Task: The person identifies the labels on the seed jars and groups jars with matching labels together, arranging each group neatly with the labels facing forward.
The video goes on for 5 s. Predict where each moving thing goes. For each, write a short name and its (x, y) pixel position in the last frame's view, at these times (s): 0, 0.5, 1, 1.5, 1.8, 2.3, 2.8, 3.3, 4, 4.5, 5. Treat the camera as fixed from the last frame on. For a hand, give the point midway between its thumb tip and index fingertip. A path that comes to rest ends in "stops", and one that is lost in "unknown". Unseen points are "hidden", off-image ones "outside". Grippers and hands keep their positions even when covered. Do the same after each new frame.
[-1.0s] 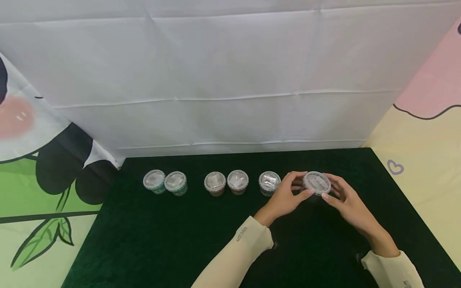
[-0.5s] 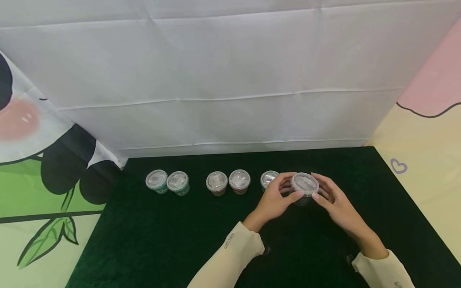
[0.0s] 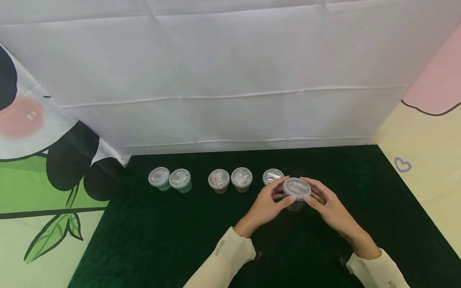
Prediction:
purple-labeled seed jar with clear lid: (296, 194) (287, 196) (282, 200) (277, 202) (274, 203) (269, 204) (267, 209) stops
left hand: (284, 185) (276, 188) (271, 192) (266, 193) (262, 192) (258, 195) stops
right hand: (296, 186) (286, 188) (281, 192) (276, 192) (272, 192) (267, 193) stops

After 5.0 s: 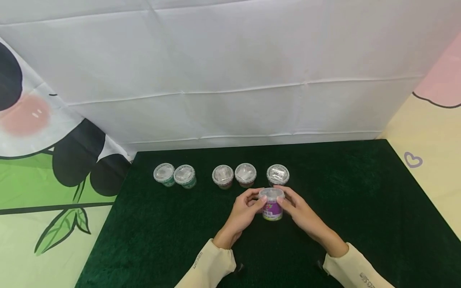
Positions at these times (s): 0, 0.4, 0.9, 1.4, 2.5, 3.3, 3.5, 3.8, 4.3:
purple-labeled seed jar with clear lid: (272, 204) (273, 203) (272, 203) (276, 203) (304, 182) (308, 176) stops
left hand: (258, 192) (259, 192) (259, 191) (264, 192) (294, 179) (299, 173) (301, 172) (301, 174) (300, 177)
right hand: (269, 191) (270, 191) (269, 191) (273, 191) (302, 179) (304, 172) stops

